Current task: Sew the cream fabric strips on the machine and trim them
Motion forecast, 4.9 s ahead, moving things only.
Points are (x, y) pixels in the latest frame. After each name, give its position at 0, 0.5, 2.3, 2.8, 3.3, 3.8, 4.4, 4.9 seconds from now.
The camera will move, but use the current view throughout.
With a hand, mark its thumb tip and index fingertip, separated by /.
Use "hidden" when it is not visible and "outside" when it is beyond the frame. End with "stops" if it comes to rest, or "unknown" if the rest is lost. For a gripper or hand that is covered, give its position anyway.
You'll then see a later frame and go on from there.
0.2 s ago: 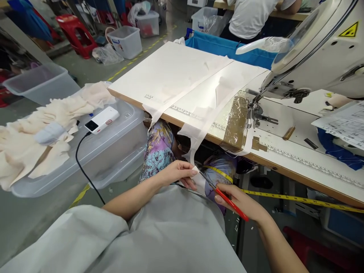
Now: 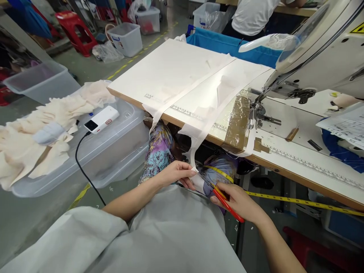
red-handled scissors: (221, 197) (218, 196) hidden (213, 184) (207, 178) (203, 175) (224, 194) (217, 188)
sewn cream fabric strip: (215, 105) (217, 103) (217, 100) (215, 105) (216, 106) (216, 107) (213, 105) (196, 101)
left hand: (201, 172)/(194, 178) (201, 173)/(194, 179) (193, 140)/(189, 145) (190, 158)/(187, 164) (191, 155)/(188, 162) (191, 155)/(186, 164) (177, 142)/(177, 146) (195, 165)/(193, 168)

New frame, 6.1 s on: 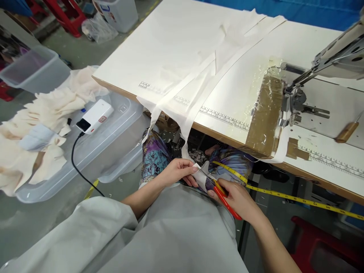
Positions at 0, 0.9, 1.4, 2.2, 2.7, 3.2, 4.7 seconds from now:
red-handled scissors: (220, 192) (220, 189) (226, 195) (235, 206) (215, 189) (213, 187) (222, 194)
sewn cream fabric strip: (206, 87) (209, 78) (199, 111) (229, 98) (227, 100) (228, 101) (219, 95)
left hand: (202, 168)/(197, 174) (213, 167)/(208, 171) (220, 75)/(218, 78) (195, 167)/(191, 172) (196, 168)/(192, 173) (197, 170)/(191, 175) (203, 169)/(198, 175)
right hand: (207, 191)/(223, 196) (207, 182)/(214, 187) unknown

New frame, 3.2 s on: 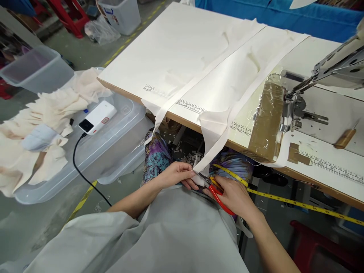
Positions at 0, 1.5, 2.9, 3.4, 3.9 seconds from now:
red-handled scissors: (216, 190) (224, 198) (221, 190) (304, 221) (295, 251)
sewn cream fabric strip: (232, 106) (223, 100) (225, 95) (206, 120) (220, 100)
left hand: (201, 173)/(194, 178) (207, 172)/(200, 178) (218, 176)/(209, 178) unknown
right hand: (205, 188)/(220, 192) (211, 197)/(224, 201) (210, 185)/(218, 188) (275, 204)/(272, 205) (277, 244)/(279, 244)

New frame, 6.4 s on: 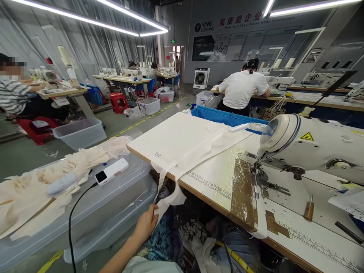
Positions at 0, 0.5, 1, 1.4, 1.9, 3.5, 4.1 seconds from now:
red-handled scissors: hidden outside (224, 272) outside outside outside (218, 268)
sewn cream fabric strip: (196, 155) (202, 157) (203, 160) (202, 160) (204, 160) (208, 164) (209, 172)
left hand: (163, 212)/(163, 213) (206, 233)/(201, 239) (202, 229)/(197, 239) (202, 229)/(196, 240) (203, 234)/(196, 244) (194, 226)/(191, 232) (192, 227)/(189, 237)

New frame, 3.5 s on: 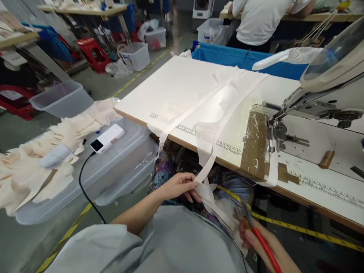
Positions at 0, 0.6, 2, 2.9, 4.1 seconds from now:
red-handled scissors: (256, 231) (225, 211) (229, 235) (232, 222) (227, 223)
sewn cream fabric strip: (216, 121) (219, 129) (225, 125) (206, 113) (206, 115)
left hand: (202, 184)/(199, 188) (201, 185)/(197, 192) (216, 177)/(217, 174) (202, 187)/(200, 190) (210, 196)/(203, 200)
right hand: (246, 229)/(240, 231) (210, 210)/(227, 213) (214, 229)/(231, 236) (232, 219)/(235, 224) (214, 220)/(233, 229)

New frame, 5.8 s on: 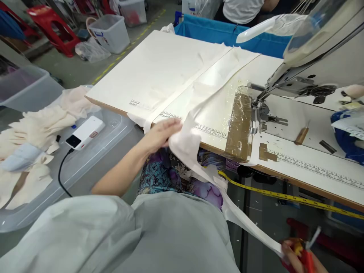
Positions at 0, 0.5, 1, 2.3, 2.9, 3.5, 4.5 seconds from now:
red-handled scissors: hidden (221, 211) (211, 214) (210, 207) (224, 213) (215, 198) (211, 198)
sewn cream fabric strip: (193, 121) (207, 116) (208, 119) (213, 111) (208, 106) (198, 105) (198, 105)
left hand: (185, 126)/(185, 131) (187, 176)/(186, 181) (187, 187)/(183, 192) (186, 180)/(190, 180) (180, 166)/(180, 171) (198, 175)/(193, 180) (197, 178)/(191, 183)

